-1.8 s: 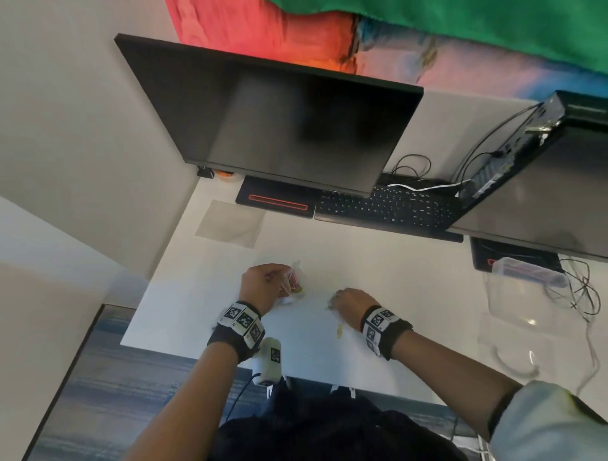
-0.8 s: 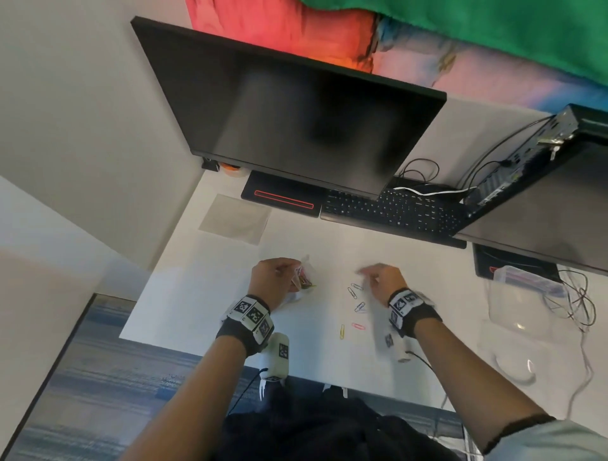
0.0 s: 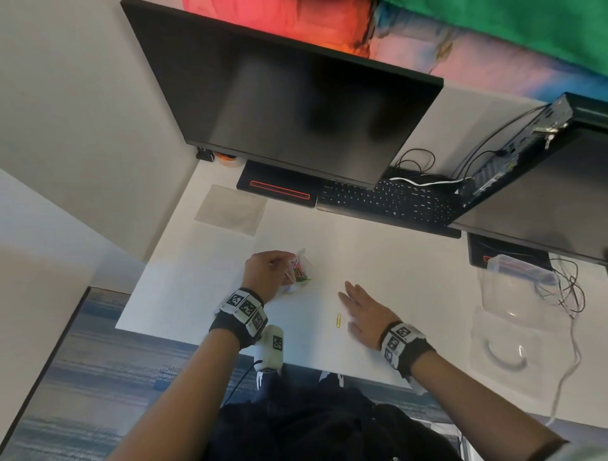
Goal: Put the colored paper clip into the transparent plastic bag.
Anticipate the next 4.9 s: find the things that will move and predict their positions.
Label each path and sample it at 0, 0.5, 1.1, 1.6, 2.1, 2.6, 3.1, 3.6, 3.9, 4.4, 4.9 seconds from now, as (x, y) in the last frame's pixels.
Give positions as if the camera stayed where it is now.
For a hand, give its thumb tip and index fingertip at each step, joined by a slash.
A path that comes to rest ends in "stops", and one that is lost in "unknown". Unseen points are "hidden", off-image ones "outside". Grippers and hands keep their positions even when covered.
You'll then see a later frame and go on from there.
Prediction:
clear bag of colored paper clips: (297, 271) (300, 273) (301, 273) (305, 278) (310, 276) (308, 277) (311, 279) (313, 280) (313, 278) (327, 285) (337, 283)
yellow paper clip: (338, 320) (338, 320) (338, 320) (338, 320) hidden hidden hidden (363, 317) (365, 316) hidden hidden
left hand: (287, 260)/(296, 260) (290, 265)/(302, 266) (287, 264)/(302, 263) (304, 265)/(312, 266) (300, 265)/(310, 267) (297, 269)/(304, 267) (302, 267)/(315, 268) (308, 267)/(318, 268) (304, 268)/(314, 269) (321, 270)/(332, 271) (328, 268)/(339, 270)
right hand: (349, 316)/(342, 287) (374, 331)/(359, 315) (353, 302)/(351, 295) (316, 279)/(314, 270) (341, 317)/(340, 322) (357, 306)/(350, 291) (368, 319)/(366, 315) (376, 322)/(374, 325) (375, 325)/(374, 323) (332, 281)/(332, 276) (393, 326)/(382, 330)

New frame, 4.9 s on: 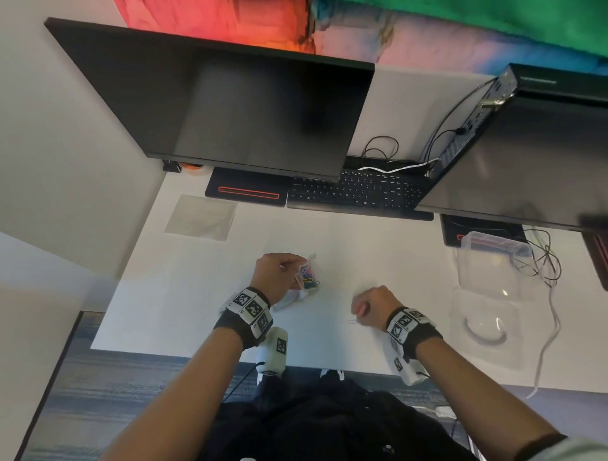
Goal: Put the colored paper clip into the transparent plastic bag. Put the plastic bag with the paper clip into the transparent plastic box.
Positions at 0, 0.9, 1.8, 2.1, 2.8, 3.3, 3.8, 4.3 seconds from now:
clear bag of colored paper clips: (305, 278) (317, 275) (307, 279) (319, 267) (323, 254) stops
empty clear plastic bag: (201, 217) (201, 217) (201, 217) (201, 217) (201, 217) (300, 198) (380, 259) (383, 260)
transparent plastic box: (495, 266) (495, 266) (495, 266) (495, 266) (496, 263) (403, 260) stops
left hand: (294, 265)/(305, 265) (303, 261)/(316, 262) (318, 253)/(317, 254) (298, 238)/(296, 240) (234, 248)/(230, 236) (299, 214)/(304, 201) (377, 273)/(392, 267) (371, 264)/(387, 253)
right hand: (368, 315)/(357, 320) (344, 270)/(346, 269) (317, 258)/(320, 262) (342, 248)/(342, 253) (458, 292)/(472, 273) (380, 289)/(377, 273) (472, 320)/(520, 317) (484, 320)/(507, 318)

